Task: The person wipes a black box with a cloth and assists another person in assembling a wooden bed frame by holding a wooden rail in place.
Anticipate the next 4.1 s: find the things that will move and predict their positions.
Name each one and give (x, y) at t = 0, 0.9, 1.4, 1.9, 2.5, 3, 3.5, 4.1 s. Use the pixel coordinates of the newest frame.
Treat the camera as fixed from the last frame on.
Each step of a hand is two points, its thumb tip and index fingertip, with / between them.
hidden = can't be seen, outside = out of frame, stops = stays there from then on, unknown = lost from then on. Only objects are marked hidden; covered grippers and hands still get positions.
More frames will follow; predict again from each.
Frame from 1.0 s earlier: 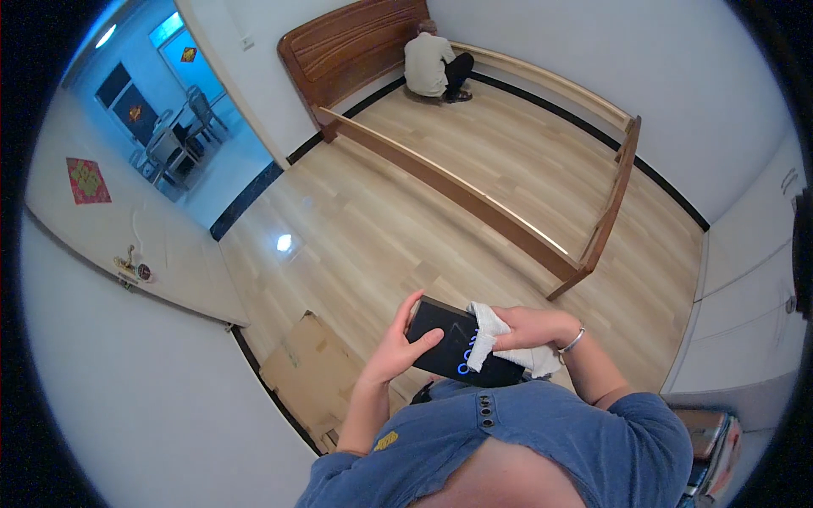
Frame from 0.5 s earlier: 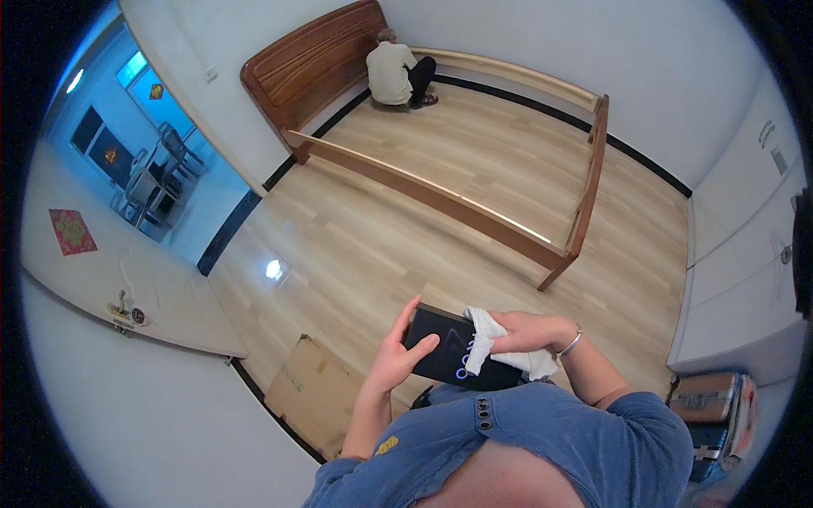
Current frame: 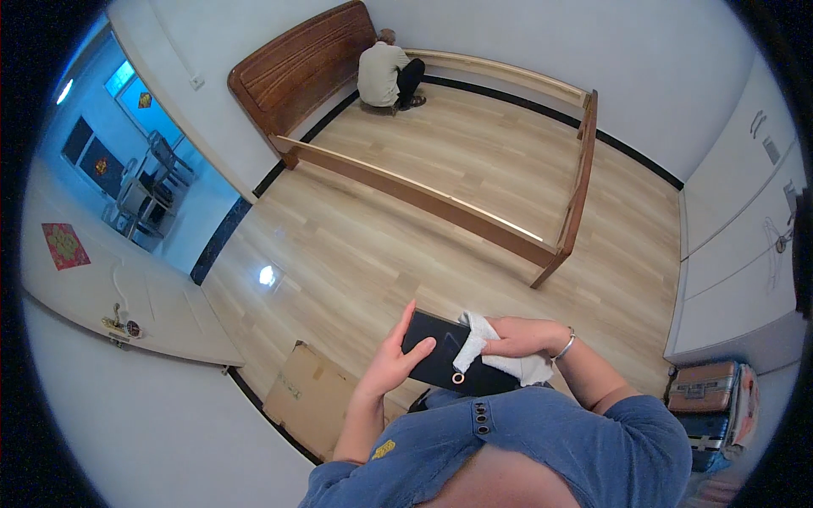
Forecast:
white cloth: (498, 351) (450, 331) (480, 338) (480, 338) (477, 338) (474, 339) stops
left hand: (430, 342)/(413, 303) (458, 355)/(423, 301) (449, 351)/(423, 297) (450, 350)/(426, 301) (447, 351)/(420, 306) stops
right hand: (476, 350)/(467, 336) (428, 318)/(428, 308) (463, 330)/(467, 328) (464, 330)/(468, 330) (458, 331)/(468, 332) (456, 332)/(469, 333) (454, 331)/(464, 331) (453, 331)/(461, 330)

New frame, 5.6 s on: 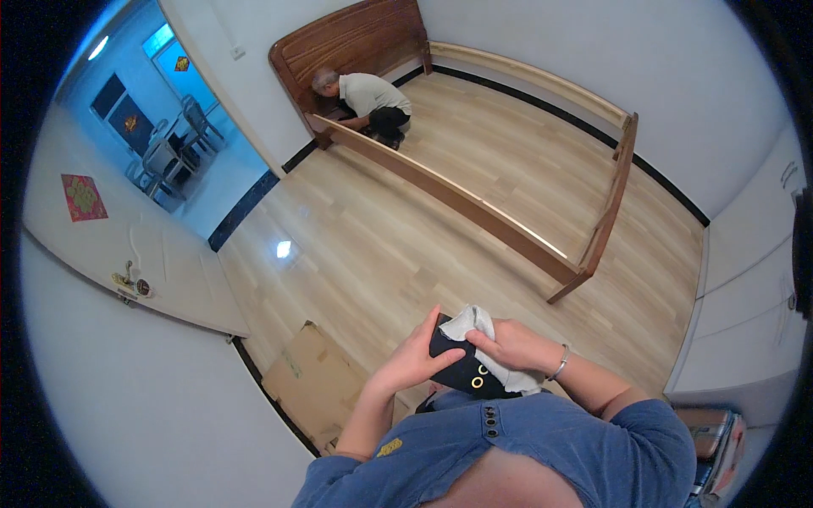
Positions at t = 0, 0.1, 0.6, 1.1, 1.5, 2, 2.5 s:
black iQOO box: (470, 359) (474, 361) (511, 371) (493, 392) (445, 410) (453, 432) (442, 436)
white cloth: (485, 348) (487, 347) (505, 346) (530, 384) (503, 423) (508, 405) (475, 393)
left hand: (461, 355)/(436, 308) (465, 354)/(443, 307) (502, 365)/(491, 340) (470, 386)/(451, 340) (418, 417)/(394, 384) (420, 455)/(412, 434) (432, 440)/(428, 426)
right hand: (471, 336)/(478, 335) (473, 334)/(478, 332) (492, 340)/(494, 334) (521, 385)/(521, 379) (504, 401)/(491, 402) (498, 404)/(494, 392) (461, 387)/(457, 368)

